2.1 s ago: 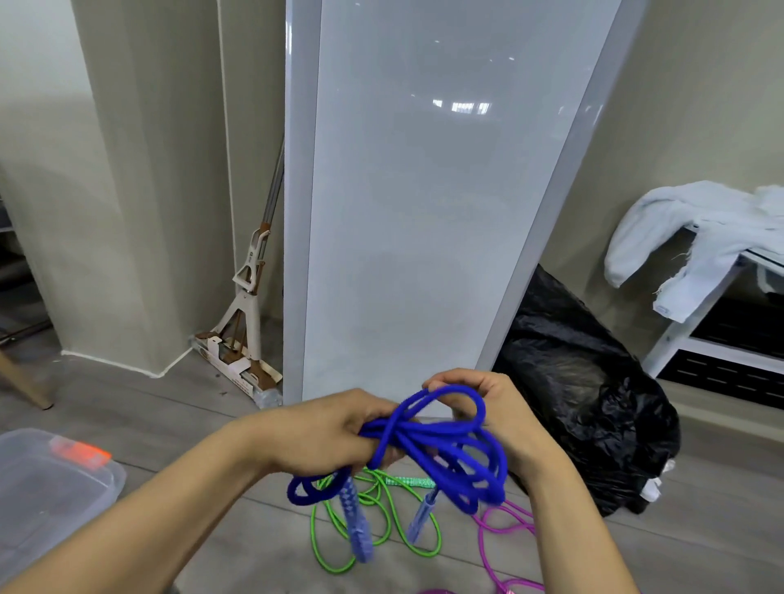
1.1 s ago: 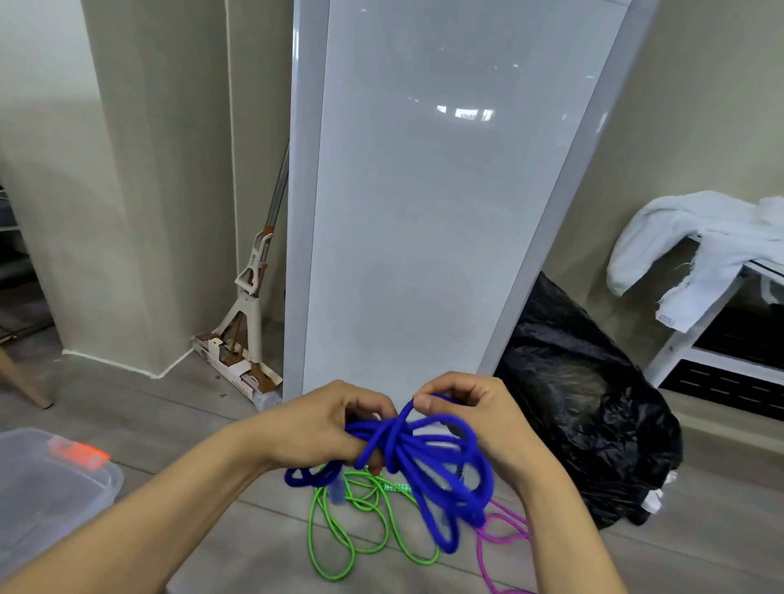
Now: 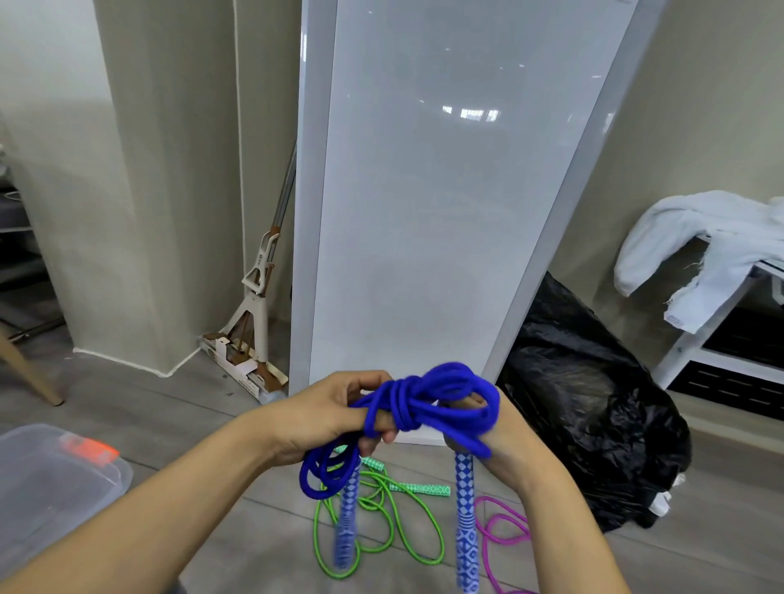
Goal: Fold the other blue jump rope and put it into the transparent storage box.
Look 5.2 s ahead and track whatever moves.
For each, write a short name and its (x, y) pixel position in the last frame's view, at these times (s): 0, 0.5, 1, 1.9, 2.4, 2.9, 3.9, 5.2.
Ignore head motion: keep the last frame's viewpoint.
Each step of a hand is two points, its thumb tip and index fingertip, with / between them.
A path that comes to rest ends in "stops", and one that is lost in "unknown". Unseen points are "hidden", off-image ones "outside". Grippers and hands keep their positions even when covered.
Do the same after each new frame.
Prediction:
blue jump rope: (398, 404) (334, 345) (348, 357) (311, 349) (316, 350) (314, 364) (309, 362) (285, 388)
left hand: (398, 427)/(403, 413) (343, 351)/(350, 358) (349, 370)/(359, 361) (316, 352)/(323, 336) (323, 344)/(336, 334) (315, 354)/(323, 344) (310, 349)/(322, 342) (278, 364)/(273, 363)
right hand: (437, 407)/(438, 409) (422, 384)/(418, 407) (402, 380)/(408, 391) (355, 386)/(359, 393) (358, 389)/(351, 397) (330, 462)/(342, 406) (308, 437)/(323, 405) (350, 449)/(359, 444)

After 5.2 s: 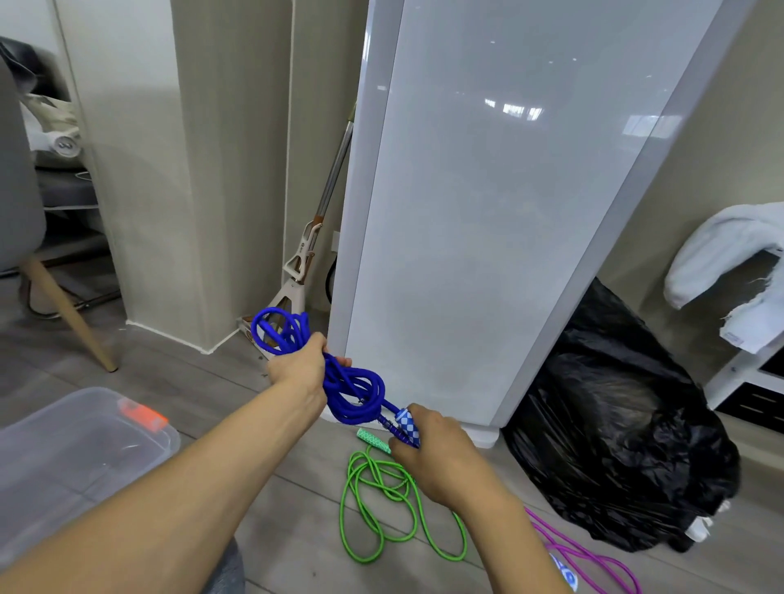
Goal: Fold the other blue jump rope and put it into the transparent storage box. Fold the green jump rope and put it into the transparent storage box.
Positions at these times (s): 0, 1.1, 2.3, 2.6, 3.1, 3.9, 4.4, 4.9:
blue jump rope: (333, 374) (333, 394) (316, 403) (165, 409) (49, 445) (28, 557) (10, 586) (3, 557)
left hand: (326, 349)/(321, 348) (338, 352)/(330, 342) (291, 411)/(317, 367) (172, 424)/(189, 376) (45, 457)/(56, 428) outside/(47, 518) (10, 581)/(64, 531) (120, 460)/(133, 434)
right hand: (394, 438)/(403, 434) (456, 466)/(451, 442) (325, 434)/(337, 362) (199, 440)/(212, 382) (74, 473)/(75, 431) (88, 489)/(95, 478) (90, 485)/(96, 478) (165, 443)/(167, 421)

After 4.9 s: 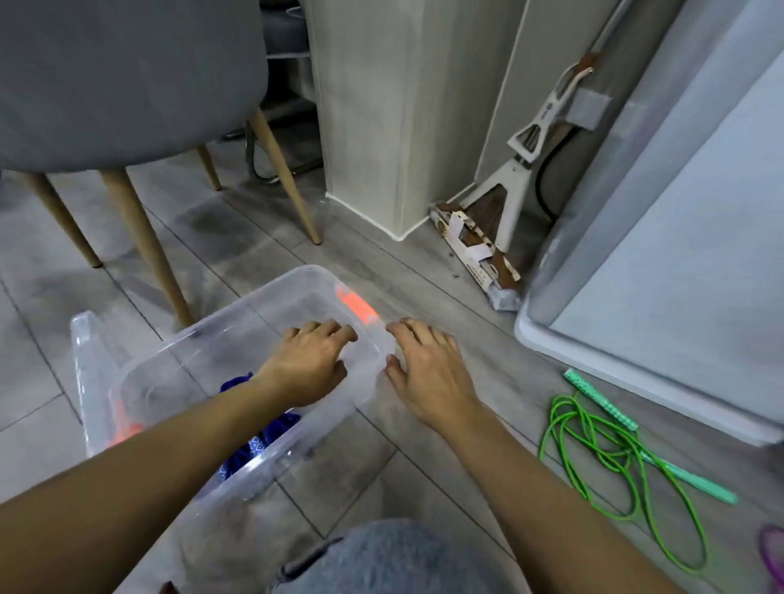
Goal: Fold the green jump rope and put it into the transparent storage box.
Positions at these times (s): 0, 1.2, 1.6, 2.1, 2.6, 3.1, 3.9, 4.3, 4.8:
green jump rope: (619, 451) (619, 451) (619, 451) (590, 459) (570, 463) (558, 477) outside outside (645, 445)
left hand: (348, 360)/(358, 332) (641, 408)/(646, 392) (611, 439)/(619, 421) (576, 460)/(591, 436) (571, 453)/(574, 428) (542, 454)/(547, 442) outside (717, 310)/(749, 334) (593, 424)/(603, 436)
right hand: (395, 358)/(394, 330) (745, 433)/(735, 403) (697, 471)/(691, 450) (680, 491)/(685, 460) (669, 503)/(657, 478) (644, 492)/(637, 472) outside outside outside

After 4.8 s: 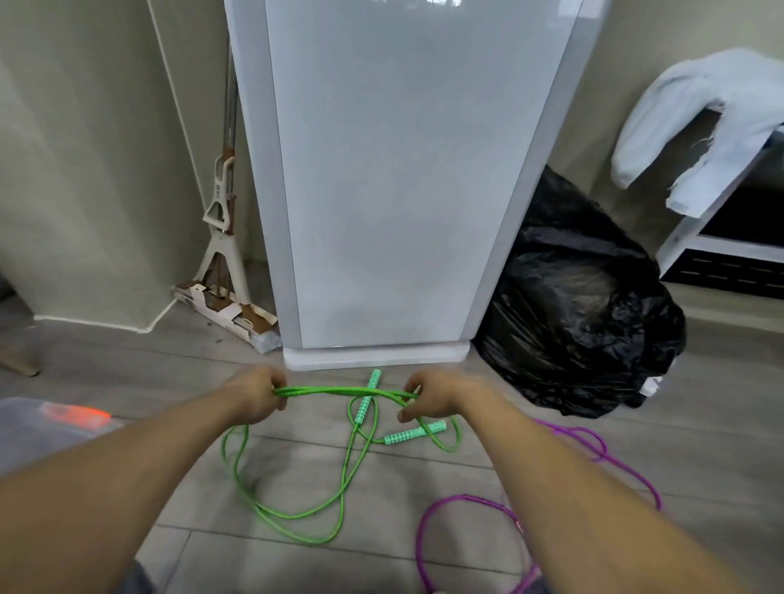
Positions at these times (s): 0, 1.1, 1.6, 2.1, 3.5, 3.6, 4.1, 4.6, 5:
green jump rope: (345, 398) (327, 504) (334, 434) (358, 386) (355, 309) (349, 300) (317, 259) (334, 291) (327, 288)
left hand: (279, 403)/(284, 408) (311, 422)/(313, 426) (316, 358)/(326, 339) (318, 291)/(327, 287) (331, 287)/(354, 306) (332, 282)/(356, 295) (267, 264)/(288, 267) (331, 283)/(350, 288) (321, 276)/(337, 285)
right hand: (399, 417)/(407, 398) (356, 417)/(365, 415) (335, 368)/(342, 375) (354, 306)/(345, 317) (415, 265)/(395, 274) (408, 260)/(386, 262) (416, 274)/(411, 295) (345, 289)/(339, 303) (332, 296)/(327, 308)

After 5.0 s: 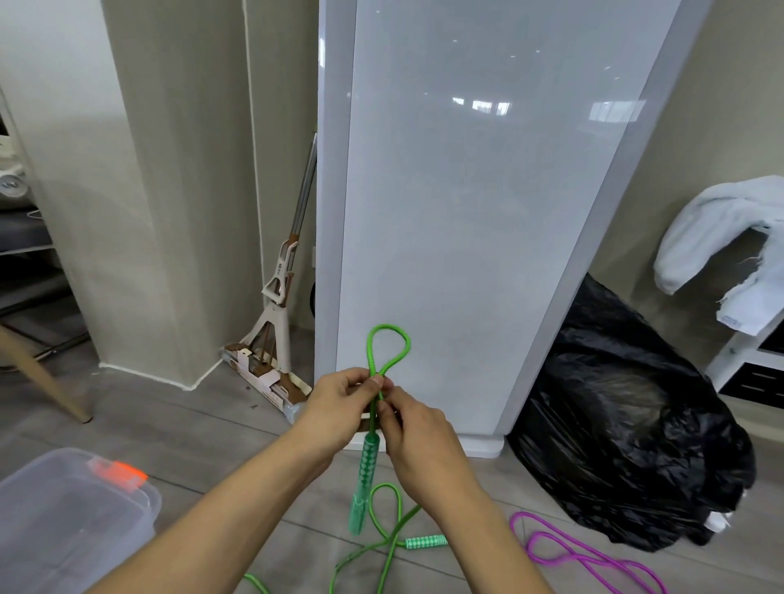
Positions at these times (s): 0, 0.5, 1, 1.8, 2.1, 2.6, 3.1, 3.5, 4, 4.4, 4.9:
green jump rope: (376, 389) (293, 388) (370, 399) (386, 414) (358, 392) (335, 376) (373, 396) (378, 390) (299, 378) (274, 346) (388, 391)
left hand: (370, 375)/(384, 385) (268, 359)/(277, 352) (367, 382)/(376, 390) (397, 409)/(400, 429) (362, 385)/(363, 406) (330, 366)/(343, 376) (377, 382)/(393, 391) (382, 384)/(397, 391) (291, 350)/(299, 349) (281, 335)/(296, 341) (390, 388)/(390, 402)
right hand: (380, 399)/(373, 408) (422, 430)/(425, 453) (408, 392)/(407, 411) (405, 399)/(410, 409) (415, 403)/(414, 415) (431, 385)/(426, 405) (387, 400)/(386, 412) (385, 403)/(373, 402) (371, 440)/(368, 463) (426, 420)/(425, 443) (409, 396)/(404, 417)

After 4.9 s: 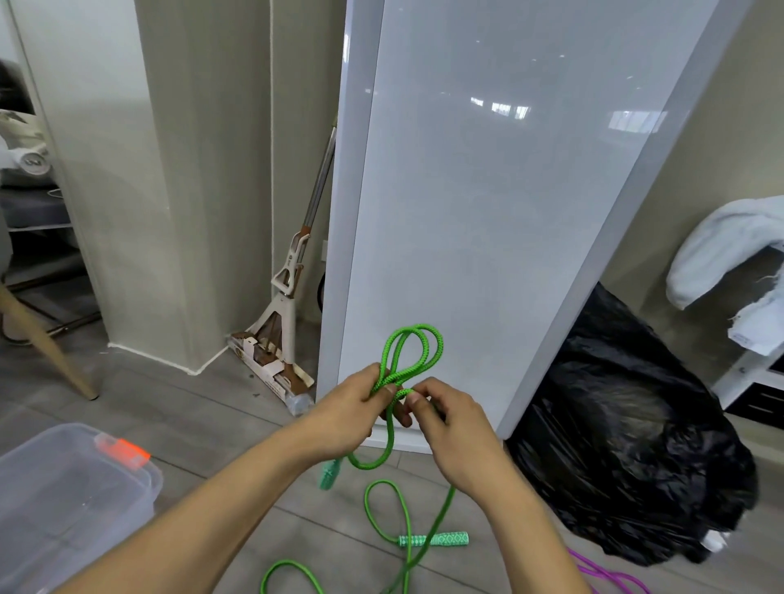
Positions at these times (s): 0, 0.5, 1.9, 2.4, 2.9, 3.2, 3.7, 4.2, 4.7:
green jump rope: (392, 386) (382, 394) (385, 398) (293, 357) (353, 375) (388, 405) (362, 370) (304, 346) (379, 393)
left hand: (394, 384)/(394, 397) (381, 390)/(381, 402) (390, 380)/(400, 390) (292, 332)/(294, 332) (366, 360)/(368, 366) (399, 393)/(404, 395) (364, 364)/(355, 375) (305, 337)/(314, 346) (385, 375)/(392, 383)
right hand: (413, 393)/(407, 413) (413, 398)/(420, 416) (391, 399)/(383, 405) (385, 442)/(382, 473) (412, 401)/(410, 420) (411, 392)/(405, 406) (418, 399)/(418, 421) (449, 395)/(452, 424) (398, 388)/(402, 413)

